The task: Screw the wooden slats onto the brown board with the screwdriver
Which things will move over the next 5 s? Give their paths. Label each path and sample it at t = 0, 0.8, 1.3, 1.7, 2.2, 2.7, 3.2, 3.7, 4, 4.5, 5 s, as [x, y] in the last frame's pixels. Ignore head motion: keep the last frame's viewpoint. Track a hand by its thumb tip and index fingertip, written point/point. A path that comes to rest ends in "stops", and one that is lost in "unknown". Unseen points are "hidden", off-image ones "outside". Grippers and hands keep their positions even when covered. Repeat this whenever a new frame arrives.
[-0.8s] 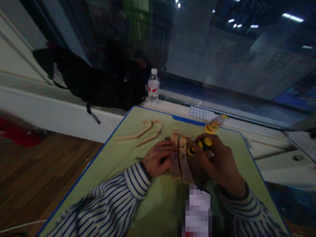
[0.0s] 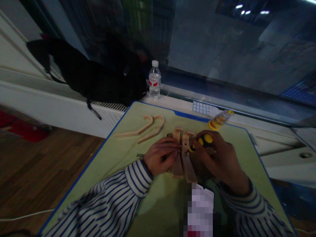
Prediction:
left hand: [177, 154]/[183, 154] [176, 154]/[183, 154] [177, 154]/[183, 155] [177, 154]/[182, 154] [177, 155]/[183, 154] [177, 153]/[182, 152] [185, 151]/[186, 146] [192, 155]/[190, 150] [192, 154]/[190, 152] [193, 154]/[191, 149] [194, 150]/[195, 145]
right hand: [196, 146]/[197, 137] [198, 144]/[200, 136] [197, 144]/[199, 135] [196, 145]/[198, 135] [196, 143]/[199, 134] [196, 145]/[201, 133] [196, 144]/[199, 136] [193, 145]/[197, 137] [193, 147]/[195, 137] [196, 147]/[194, 129] [195, 145]/[195, 123]

